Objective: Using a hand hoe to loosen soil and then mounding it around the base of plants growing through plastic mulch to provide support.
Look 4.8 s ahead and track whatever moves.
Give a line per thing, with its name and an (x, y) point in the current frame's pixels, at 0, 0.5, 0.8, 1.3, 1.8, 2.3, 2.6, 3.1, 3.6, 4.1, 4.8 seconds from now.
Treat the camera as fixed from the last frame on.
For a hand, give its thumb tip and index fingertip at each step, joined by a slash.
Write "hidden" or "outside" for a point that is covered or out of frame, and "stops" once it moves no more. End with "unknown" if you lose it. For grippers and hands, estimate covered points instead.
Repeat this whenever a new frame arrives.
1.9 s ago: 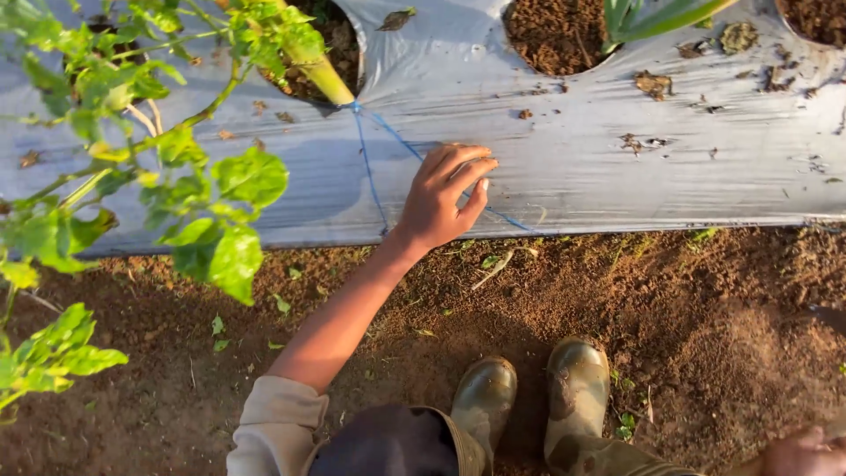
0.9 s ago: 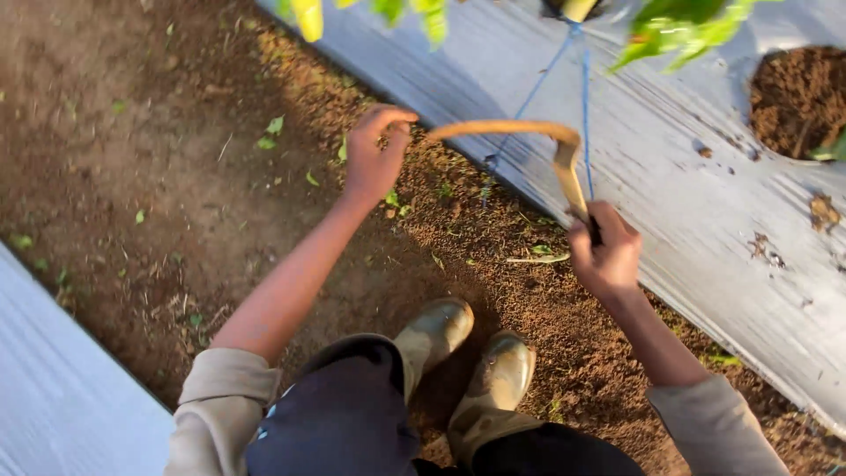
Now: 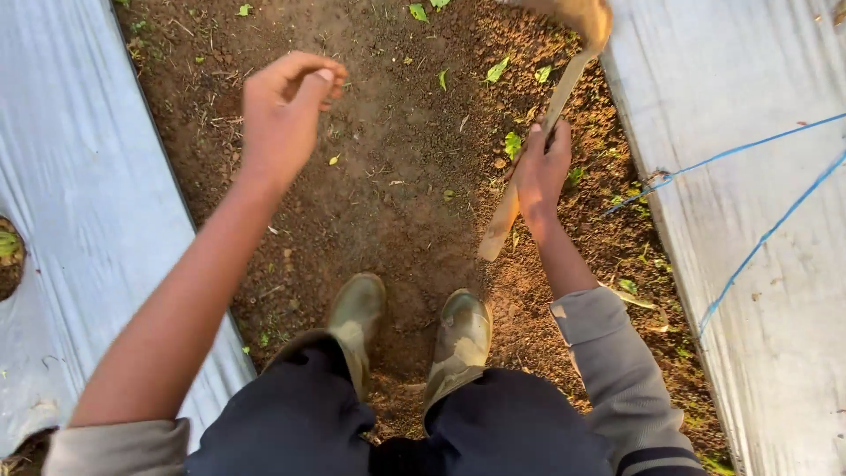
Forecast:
curved hand hoe with wooden handle: (560, 95) (509, 147) (483, 165) (464, 189) (445, 201) (471, 187) (483, 171) (505, 176) (499, 174) (536, 149) (531, 151)
left hand: (324, 78)/(346, 76) (404, 132)/(417, 129) (370, 139)/(383, 137) (372, 143)/(384, 143) (376, 139)/(389, 140) (381, 145)/(392, 146) (374, 145)/(385, 145) (376, 149)/(388, 149) (385, 167)/(395, 164) (388, 174)/(400, 172) (389, 171)/(400, 170)
right hand: (537, 125)/(532, 128) (488, 175)/(479, 174) (466, 196)/(458, 197) (446, 219)/(441, 217) (431, 230)/(425, 229) (455, 214)/(446, 214) (466, 203)/(460, 198) (478, 203)/(476, 195) (474, 201)/(471, 194) (504, 178)/(505, 168) (504, 182)/(503, 173)

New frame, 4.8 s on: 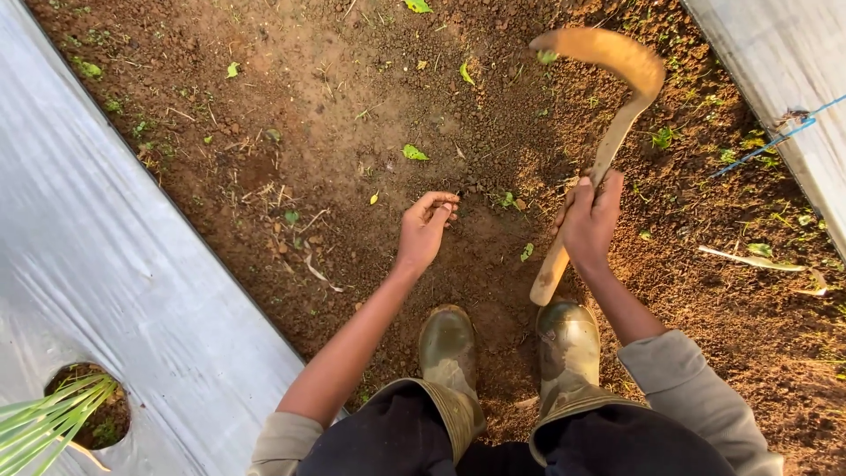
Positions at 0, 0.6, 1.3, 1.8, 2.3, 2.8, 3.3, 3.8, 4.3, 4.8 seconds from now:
curved hand hoe with wooden handle: (613, 140) (614, 136) (566, 116) (571, 145) (514, 170) (548, 142) (588, 147) (589, 174) (638, 124) (591, 162)
left hand: (445, 205)/(456, 200) (453, 207)/(464, 203) (449, 206)/(461, 201) (445, 205)/(457, 200) (417, 202)/(427, 195) (428, 204)/(433, 191) (461, 216)/(450, 185) (497, 214)/(500, 178) (543, 260)/(556, 220) (520, 232)/(530, 202)
right hand: (587, 185)/(582, 174) (588, 181)/(583, 170) (555, 152)/(549, 146) (567, 186)/(561, 181) (533, 203)/(527, 199) (555, 179)/(554, 186) (594, 180)/(594, 194) (600, 215)/(592, 209) (623, 171)/(620, 158) (591, 212)/(586, 202)

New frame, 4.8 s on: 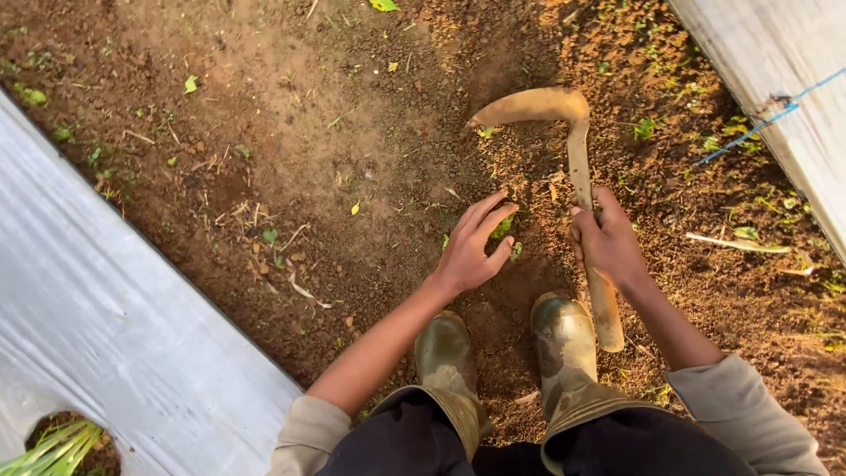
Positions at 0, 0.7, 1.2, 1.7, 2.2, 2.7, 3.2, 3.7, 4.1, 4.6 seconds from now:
curved hand hoe with wooden handle: (578, 161) (576, 207) (539, 231) (529, 240) (598, 174) (523, 217) (683, 86) (626, 123) (623, 216) (605, 192)
left hand: (509, 236)/(518, 205) (486, 212)/(495, 192) (488, 216)/(497, 198) (480, 213)/(490, 197) (469, 211)/(478, 199) (463, 208)/(473, 196) (475, 195)/(479, 177) (466, 172)/(475, 163) (508, 122)/(518, 110) (495, 156)/(504, 146)
right hand: (581, 213)/(574, 202) (566, 246)/(553, 244) (537, 270)/(528, 274) (525, 276)/(515, 277) (571, 216)/(565, 209) (525, 261)/(516, 256) (673, 126)/(655, 131) (581, 163)/(579, 147) (575, 233)/(576, 225) (562, 211)/(558, 214)

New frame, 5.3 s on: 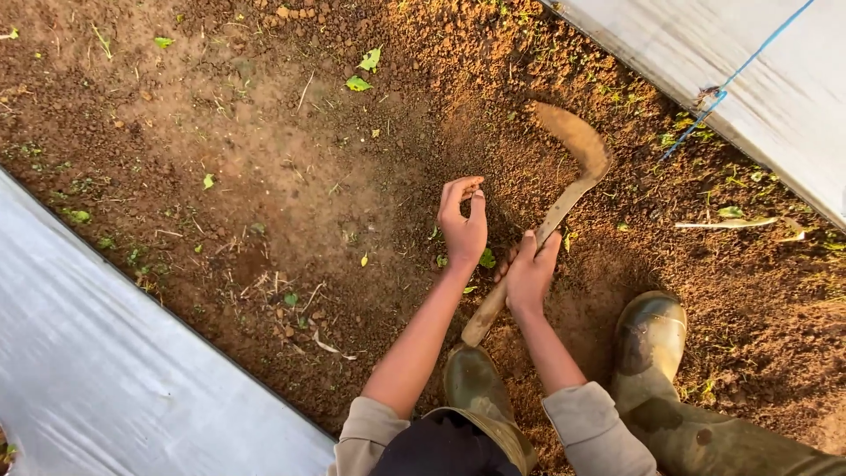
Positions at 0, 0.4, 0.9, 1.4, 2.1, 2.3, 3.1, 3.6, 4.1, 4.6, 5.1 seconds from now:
curved hand hoe with wooden handle: (562, 205) (563, 183) (576, 182) (559, 171) (556, 162) (546, 166) (560, 121) (553, 115) (545, 124) (528, 138) (500, 142)
left hand: (474, 191)/(481, 178) (472, 195)/(480, 182) (471, 192)/(479, 181) (469, 192)/(477, 181) (467, 196)/(475, 185) (465, 196)/(474, 184) (458, 196)/(467, 186) (456, 197)/(466, 185) (455, 197)/(464, 185) (450, 197)/(458, 185) (445, 196)/(453, 183)
right hand: (533, 235)/(526, 236) (533, 214)/(532, 213) (545, 216)/(549, 217) (529, 208)/(529, 206) (529, 198)/(527, 195) (518, 201)/(516, 199) (533, 165)/(534, 160) (524, 161)/(526, 154) (520, 167)/(520, 161) (510, 181)/(510, 177) (487, 182)/(486, 181)

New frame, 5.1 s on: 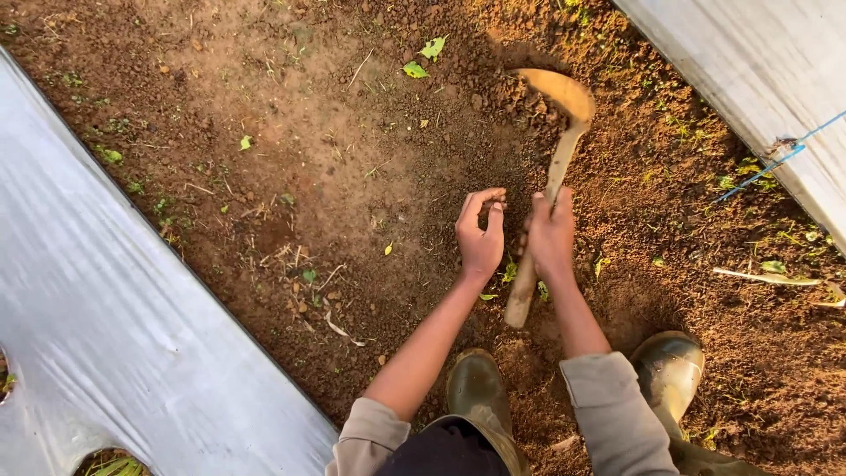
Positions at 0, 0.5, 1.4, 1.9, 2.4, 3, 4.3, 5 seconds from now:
curved hand hoe with wooden handle: (562, 159) (541, 139) (577, 167) (585, 172) (568, 180) (575, 160) (589, 200) (576, 204)
right hand: (540, 197)/(538, 195) (525, 175)/(519, 175) (557, 204)/(548, 203) (561, 203)/(555, 202) (549, 216)/(541, 217) (551, 195)/(545, 193) (560, 233)/(554, 235) (551, 240)/(546, 237)

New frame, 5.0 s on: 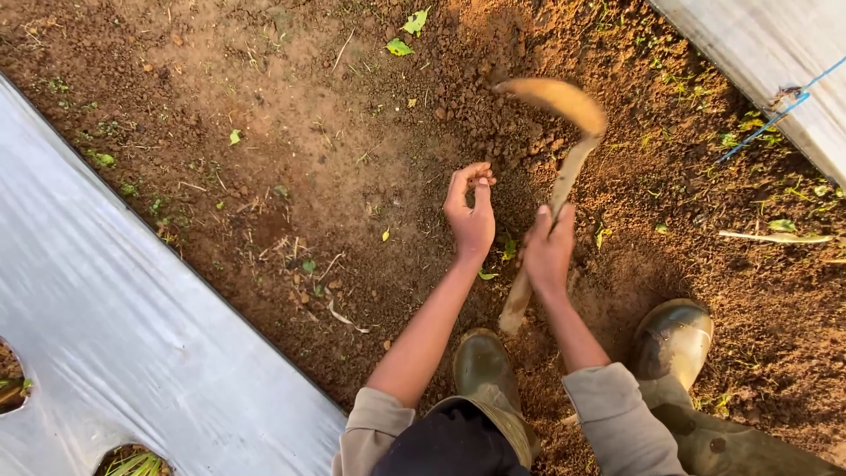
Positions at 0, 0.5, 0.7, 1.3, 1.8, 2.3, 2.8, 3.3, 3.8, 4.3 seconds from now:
curved hand hoe with wooden handle: (570, 172) (578, 163) (582, 130) (571, 86) (548, 129) (534, 88) (542, 58) (575, 113) (520, 113) (543, 88)
left hand: (479, 179)/(488, 166) (475, 177)/(483, 165) (475, 178)/(484, 166) (468, 178)/(477, 165) stops
right hand: (547, 211)/(541, 209) (558, 199)/(549, 198) (558, 168)/(553, 165) (552, 128)/(543, 126) (543, 172)/(538, 174) (537, 131)/(533, 131) (543, 99)/(539, 97) (586, 149)/(583, 156) (534, 148)/(533, 147) (548, 129)/(545, 129)

